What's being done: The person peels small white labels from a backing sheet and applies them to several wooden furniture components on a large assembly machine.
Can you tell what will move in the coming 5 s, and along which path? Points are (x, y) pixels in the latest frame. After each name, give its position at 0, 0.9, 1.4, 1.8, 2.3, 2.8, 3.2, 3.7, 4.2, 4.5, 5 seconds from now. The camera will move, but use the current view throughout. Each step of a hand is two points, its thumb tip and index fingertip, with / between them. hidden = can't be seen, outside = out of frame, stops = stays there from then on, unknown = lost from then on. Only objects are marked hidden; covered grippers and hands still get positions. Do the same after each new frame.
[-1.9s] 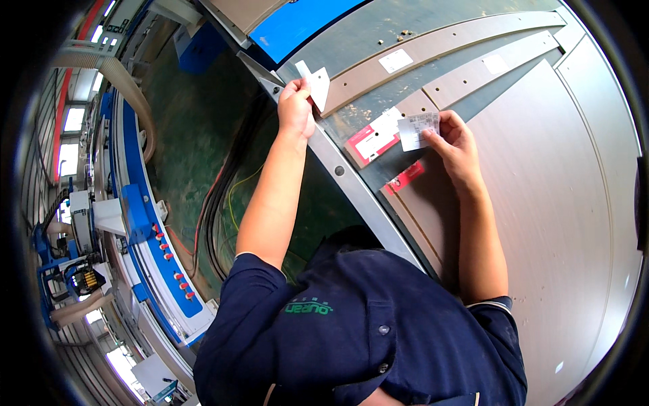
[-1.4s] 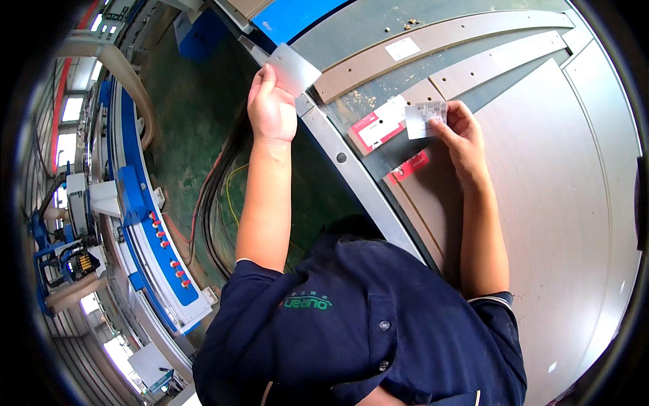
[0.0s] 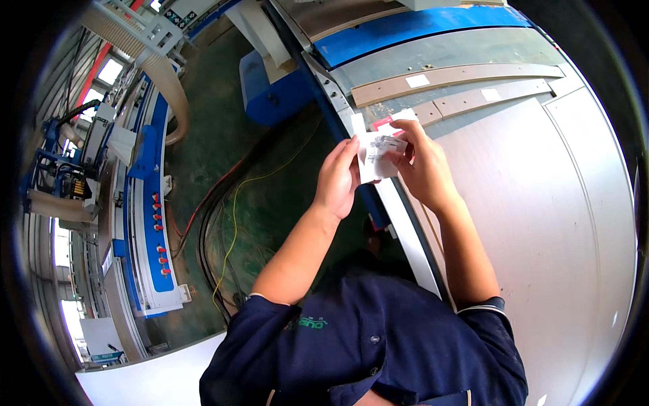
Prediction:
white label backing sheet: (367, 152) (377, 237) (381, 261) (352, 229) (384, 271) (388, 277) (402, 271) (405, 288) (416, 297) (406, 285) (403, 284)
printed paper label scraps: (385, 152) (395, 238) (392, 260) (372, 304) (388, 280) (397, 279) (407, 271) (411, 275) (419, 293) (413, 285) (409, 280)
left hand: (352, 140)/(368, 140) (358, 234)/(377, 232) (367, 250)/(381, 252) (340, 224)/(353, 224) (376, 264)/(389, 263) (378, 269)/(392, 264) (393, 272)/(395, 264) (394, 279)/(400, 268) (397, 301)/(407, 294) (397, 288)/(400, 282) (393, 284)/(398, 280)
right hand: (391, 156)/(395, 128) (405, 243)/(411, 232) (403, 264)/(407, 260) (400, 300)/(394, 311) (396, 279)/(404, 269) (402, 276)/(410, 266) (406, 277)/(429, 255) (419, 280)/(417, 273) (433, 287)/(425, 282) (428, 295)/(416, 280) (428, 279)/(423, 285)

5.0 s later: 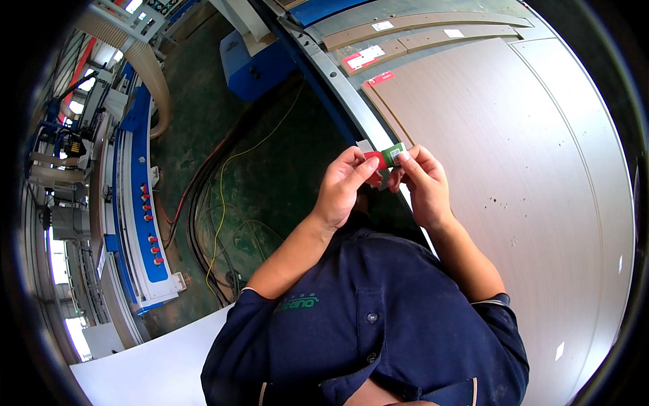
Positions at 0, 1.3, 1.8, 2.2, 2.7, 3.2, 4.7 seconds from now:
white label backing sheet: (381, 162) (388, 165) (388, 160) (403, 179) (417, 258) (399, 355) hidden
printed paper label scraps: (386, 157) (394, 163) (392, 160) (405, 181) (418, 259) (399, 355) hidden
left hand: (371, 161)/(376, 161) (370, 172)/(367, 153) (372, 162)/(373, 162) (390, 175)/(392, 177) (410, 244)/(415, 245) (426, 272)/(424, 277) (401, 361)/(400, 356)
right hand: (405, 154)/(402, 164) (402, 167)/(403, 155) (395, 172)/(400, 160) (405, 196)/(413, 188) (418, 274)/(424, 269) (398, 363)/(400, 360) (372, 361)/(373, 361)

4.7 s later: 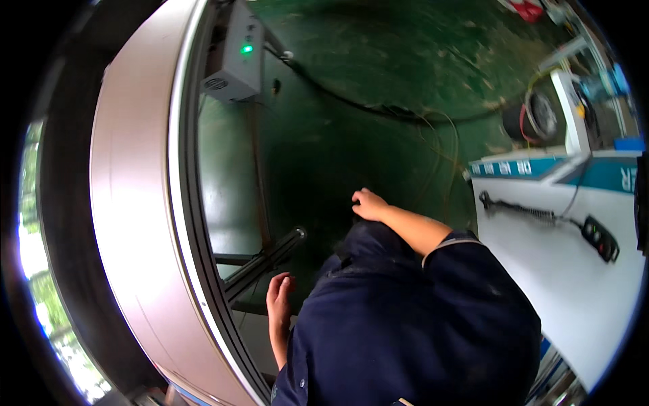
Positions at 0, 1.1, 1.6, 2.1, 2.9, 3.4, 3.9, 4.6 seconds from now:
short wooden block with red and white label: outside outside outside outside outside (223, 402) (220, 399) (217, 397)
left hand: (286, 279)/(289, 275) (325, 322)/(330, 318) (297, 378)/(297, 374) outside outside (225, 397)/(230, 403) (220, 394)/(225, 401) (219, 393)/(224, 399)
right hand: (354, 207)/(355, 200) (278, 269)/(277, 266) (257, 366)/(257, 365) (222, 368)/(220, 369) (220, 351)/(214, 349) (229, 352)/(223, 350) (228, 349)/(223, 348) (228, 347)/(223, 346)

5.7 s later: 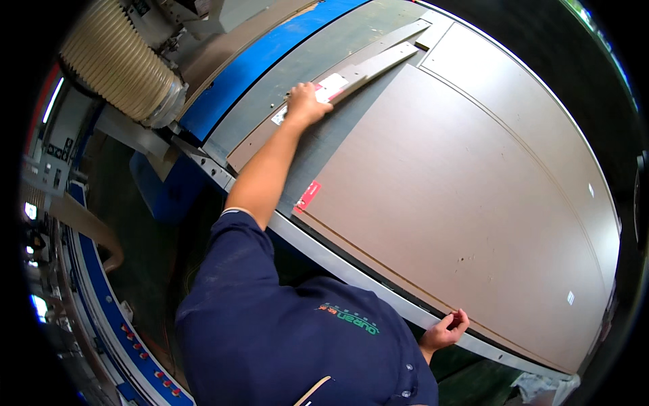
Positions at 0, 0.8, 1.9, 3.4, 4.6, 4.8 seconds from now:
short wooden block with red and white label: (335, 85) (300, 99) (299, 91) (235, 300) (332, 360) (368, 385)
medium wooden strip: (365, 72) (346, 75) (356, 69) (266, 253) outside outside
long wooden strip: (320, 81) (350, 64) (361, 78) (269, 251) outside outside
left hand: (330, 109)/(311, 91) (293, 124)/(277, 105) (289, 119)/(275, 110) (243, 316)/(226, 298) (308, 338)/(327, 333) (342, 364)/(364, 357)
right hand: (453, 316)/(458, 310) (450, 316)/(458, 310) (445, 315)/(454, 309) (281, 262)/(283, 251) (364, 386)/(376, 376) (388, 405)/(398, 396)

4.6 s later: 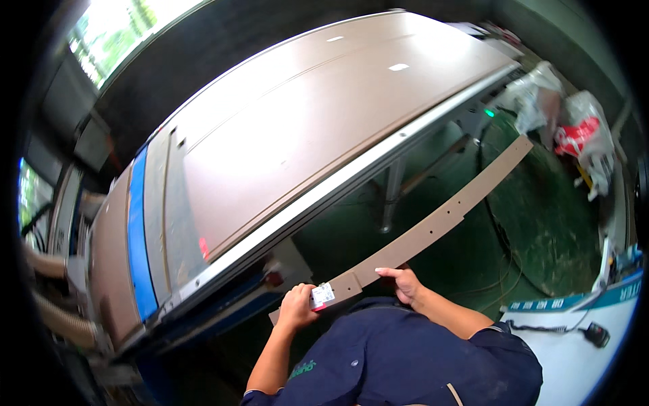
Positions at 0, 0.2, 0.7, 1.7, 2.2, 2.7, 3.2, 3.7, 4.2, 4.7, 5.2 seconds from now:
short wooden block with red and white label: (334, 291) (372, 269) (454, 236) (535, 171) (565, 164) (599, 178) (615, 198) (627, 228) (632, 247) (632, 264) hidden
medium wooden strip: (401, 249) (436, 243) (499, 240) (548, 196) (582, 181) (611, 208) (624, 223) (631, 251) hidden hidden hidden
long wooden strip: (424, 233) (459, 233) (521, 232) (560, 193) (592, 179) (620, 206) (631, 221) hidden hidden hidden hidden
left hand: (318, 309)/(314, 290) (353, 288)/(352, 266) (441, 247)/(437, 230) (532, 168)/(527, 161) (564, 164)/(562, 157) (595, 173)/(598, 173) (613, 195)/(615, 192) (625, 223)/(626, 224) (631, 243)/(632, 243) (633, 261)/(632, 259) unknown
right hand: (379, 273)/(380, 261) (421, 256)/(421, 246) (495, 238)/(494, 238) (547, 187)/(545, 190) (582, 169)/(581, 171) (612, 187)/(613, 191) (626, 206)/(626, 209) (632, 239)/(633, 243) unknown

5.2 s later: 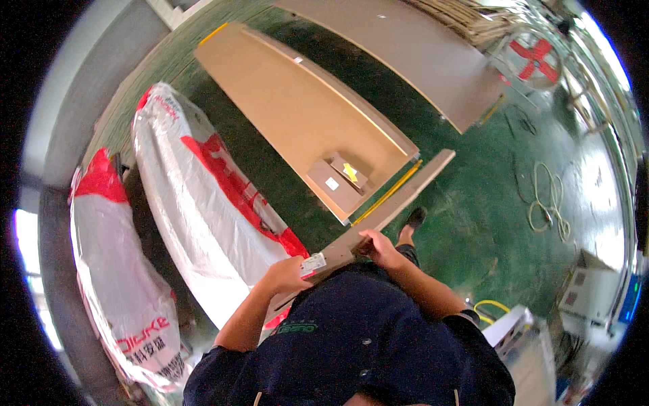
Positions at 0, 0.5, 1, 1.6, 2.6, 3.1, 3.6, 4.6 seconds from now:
short wooden block with red and white label: (322, 261) (356, 219) (342, 169) (327, 123) (359, 159) (356, 164) (359, 174) (344, 176)
medium wooden strip: (372, 225) (353, 177) (339, 118) (308, 97) (339, 125) (333, 136) (347, 138) (347, 138)
long wooden strip: (382, 216) (368, 143) (359, 112) (342, 108) (345, 102) stops
left hand: (310, 285)/(301, 267) (376, 240)/(349, 245) (358, 184)/(335, 188) (342, 128)/(326, 136) (372, 164)/(360, 170) (369, 169)/(356, 176) (374, 172)/(362, 185) (372, 186)/(370, 188)
right hand: (364, 233)/(360, 234) (350, 189)/(353, 194) (446, 143)/(442, 147) (487, 192)/(485, 196) (501, 194)/(499, 199) (491, 172)/(490, 176) (493, 183)/(491, 186) (483, 174)/(480, 176)

